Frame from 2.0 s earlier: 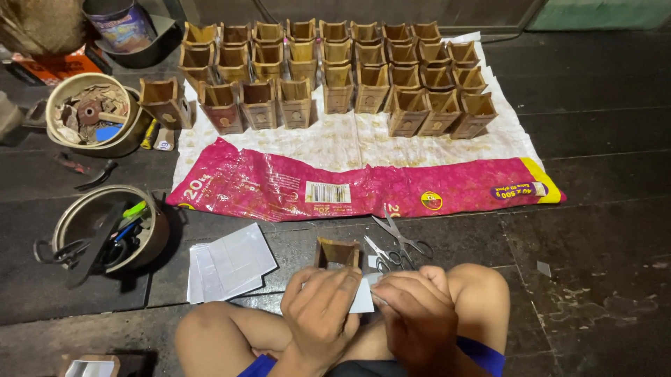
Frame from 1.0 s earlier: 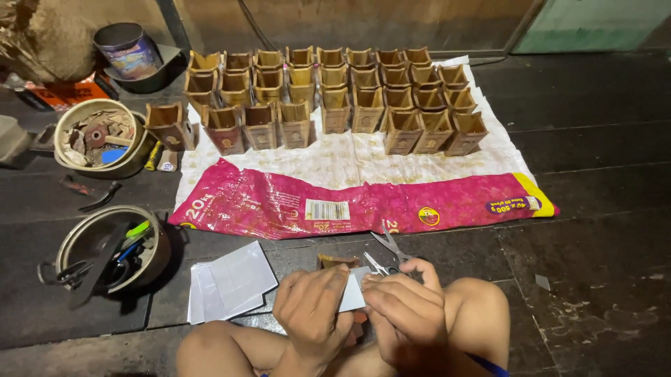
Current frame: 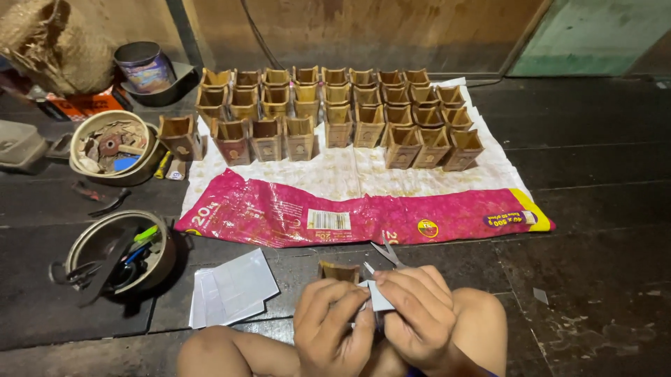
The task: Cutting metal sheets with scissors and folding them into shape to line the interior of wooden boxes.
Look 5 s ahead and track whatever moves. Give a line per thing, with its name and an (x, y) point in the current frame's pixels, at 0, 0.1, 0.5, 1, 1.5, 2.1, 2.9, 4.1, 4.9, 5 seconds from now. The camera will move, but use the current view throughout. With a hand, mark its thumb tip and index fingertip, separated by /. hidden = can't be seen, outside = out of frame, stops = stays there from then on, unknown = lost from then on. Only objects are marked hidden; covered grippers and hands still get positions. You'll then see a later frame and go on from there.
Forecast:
silver metal sheet with folded edges: (375, 297) (375, 299) (372, 298) (368, 302) (367, 309) (362, 304) (354, 312) (359, 315) (356, 307) (357, 306)
left hand: (371, 307)/(366, 293) (369, 310)/(364, 291) (368, 310)/(365, 287) (366, 313)/(361, 293) (362, 313)/(358, 297) (356, 313)/(350, 299) (354, 331)/(349, 289) (363, 303)/(361, 300) (361, 313)/(352, 297) (359, 309)/(352, 295)
right hand: (385, 307)/(377, 283) (385, 313)/(379, 285) (384, 312)/(380, 288) (379, 310)/(373, 291) (373, 307)/(371, 293) (366, 302)/(362, 290) (364, 311)/(365, 295) (369, 321)/(370, 311) (357, 327)/(358, 324) (355, 327)/(357, 323)

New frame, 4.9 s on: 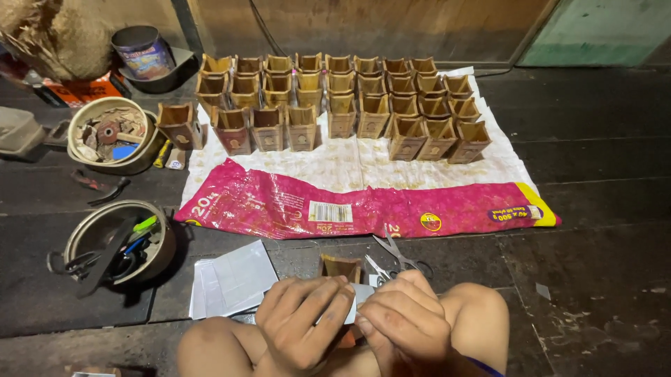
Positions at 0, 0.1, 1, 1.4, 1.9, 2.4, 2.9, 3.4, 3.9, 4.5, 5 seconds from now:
silver metal sheet with folded edges: (356, 302) (357, 301) (361, 311) (365, 303) (382, 291) (366, 297) (352, 302) (349, 293) (354, 281) (354, 261) (356, 267)
left hand: (361, 308)/(352, 291) (360, 303)/(352, 289) (355, 326)/(352, 301) (351, 310)/(340, 294) (371, 307)/(365, 286) (357, 309)/(353, 285) (349, 306)/(342, 289) (344, 305)/(343, 285) (350, 290)/(346, 275) (349, 275)/(350, 264) (350, 278)/(352, 271)
right hand: (357, 322)/(357, 318) (355, 322)/(357, 318) (379, 320)/(369, 295) (379, 306)/(377, 279) (388, 306)/(392, 272) (379, 306)/(375, 283) (370, 304)/(365, 287) (363, 307)/(361, 277) (365, 289)/(361, 264) (367, 271)/(361, 250) (366, 275)/(360, 256)

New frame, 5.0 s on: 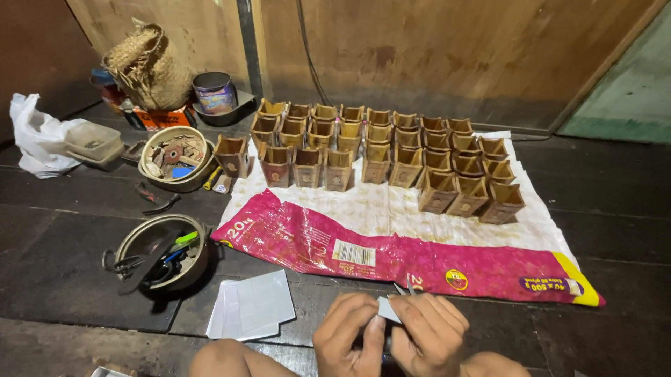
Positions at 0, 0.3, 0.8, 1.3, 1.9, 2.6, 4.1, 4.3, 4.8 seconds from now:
silver metal sheet with folded edges: (386, 313) (388, 314) (382, 333) (387, 340) (380, 344) (373, 345) (378, 339) (378, 337) (380, 331)
left hand: (379, 323)/(382, 316) (381, 322)/(380, 315) (369, 347)/(375, 311) (385, 339)/(380, 329) (380, 349)/(377, 332) (373, 358)/(369, 333) (370, 344)/(366, 327) (372, 347)/(371, 325) (361, 328)/(351, 330)
right hand: (395, 323)/(391, 302) (396, 317)/(390, 302) (395, 329)/(394, 315) (391, 353)/(395, 333) (385, 355)/(388, 346) (382, 362)/(382, 357) (399, 356)/(384, 329) (400, 355)/(383, 328) (397, 345)/(399, 304)

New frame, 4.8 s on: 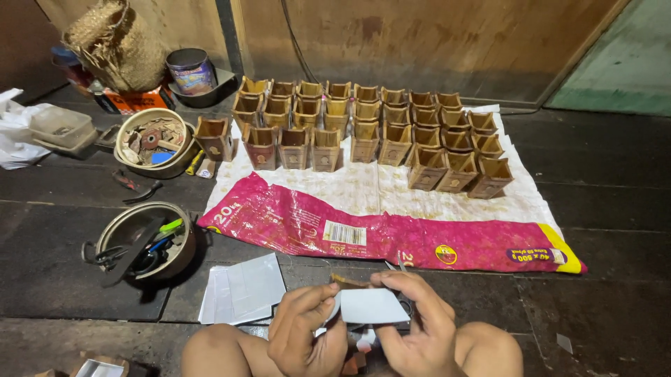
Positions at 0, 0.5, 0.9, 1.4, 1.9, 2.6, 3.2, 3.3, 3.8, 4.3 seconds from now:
silver metal sheet with folded edges: (365, 308) (370, 302) (368, 307) (364, 310) (363, 309) (367, 316) (359, 321) (360, 320) (359, 316) (357, 312)
left hand: (345, 306)/(334, 310) (352, 319)/(350, 301) (361, 318)/(358, 295) (356, 315)/(355, 295) (356, 315)/(354, 292) (357, 316)/(357, 301) (351, 327)/(349, 312) (353, 327)/(351, 312) (355, 328)/(352, 314) (357, 323)/(350, 312)
right hand: (382, 321)/(384, 281) (380, 309)/(383, 288) (369, 323)/(375, 295) (372, 321)/(373, 298) (374, 324)/(373, 297) (374, 320)/(371, 300) (366, 328)/(362, 305) (367, 327)/(362, 305) (366, 319)/(364, 301) (365, 315)/(359, 299)

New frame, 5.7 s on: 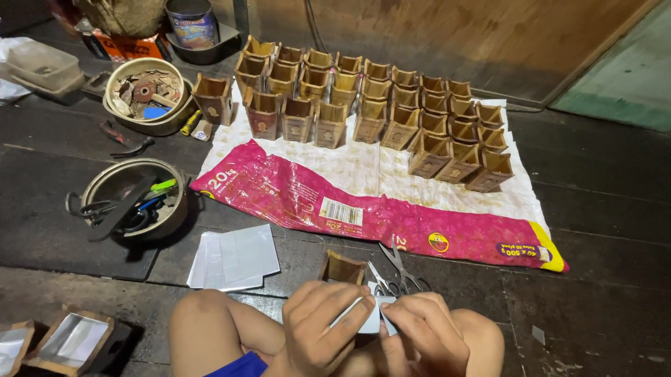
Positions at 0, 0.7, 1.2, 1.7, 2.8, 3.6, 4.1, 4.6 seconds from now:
silver metal sheet with folded edges: (372, 315) (360, 308) (349, 298) (345, 296) (357, 282) (373, 287) (372, 295) (362, 303)
left hand: (371, 314)/(374, 300) (358, 317)/(362, 291) (347, 305)/(350, 282) (338, 305)/(340, 276) (338, 288)/(326, 271) (362, 289)/(364, 272) (366, 293)/(369, 277) (352, 297)/(353, 282)
right hand: (378, 328)/(381, 311) (371, 316)/(373, 306) (361, 315)/(360, 308) (366, 324)/(364, 286) (387, 294)/(391, 264) (382, 298)/(382, 271) (384, 296)/(377, 280) (372, 297)/(366, 280)

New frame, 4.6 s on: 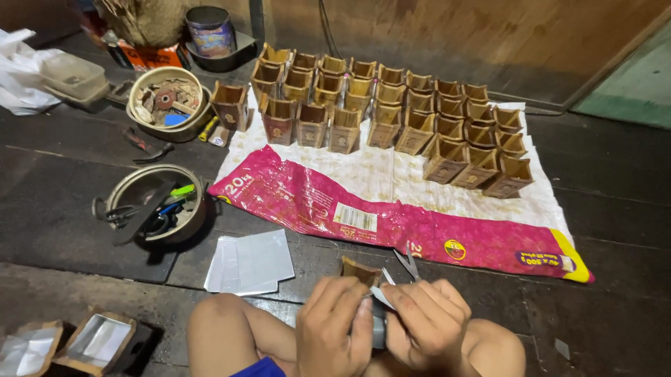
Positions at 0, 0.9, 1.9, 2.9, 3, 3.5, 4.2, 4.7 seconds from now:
silver metal sheet with folded edges: (379, 309) (363, 313) (358, 313) (366, 318) (369, 320) (368, 331) (359, 329) (372, 338)
left hand: (368, 302)/(369, 287) (367, 307)/(364, 294) (358, 305)/(358, 297) (349, 301)/(353, 283) (357, 316)/(361, 290) (331, 292)/(352, 287) (320, 289)/(346, 286) (362, 331)/(360, 294)
right hand: (388, 303)/(382, 285) (380, 305)/(377, 293) (372, 299)/(370, 289) (380, 302)/(378, 292) (386, 306)/(379, 294) (393, 317)/(373, 313) (393, 312)/(377, 317) (435, 303)/(394, 317)

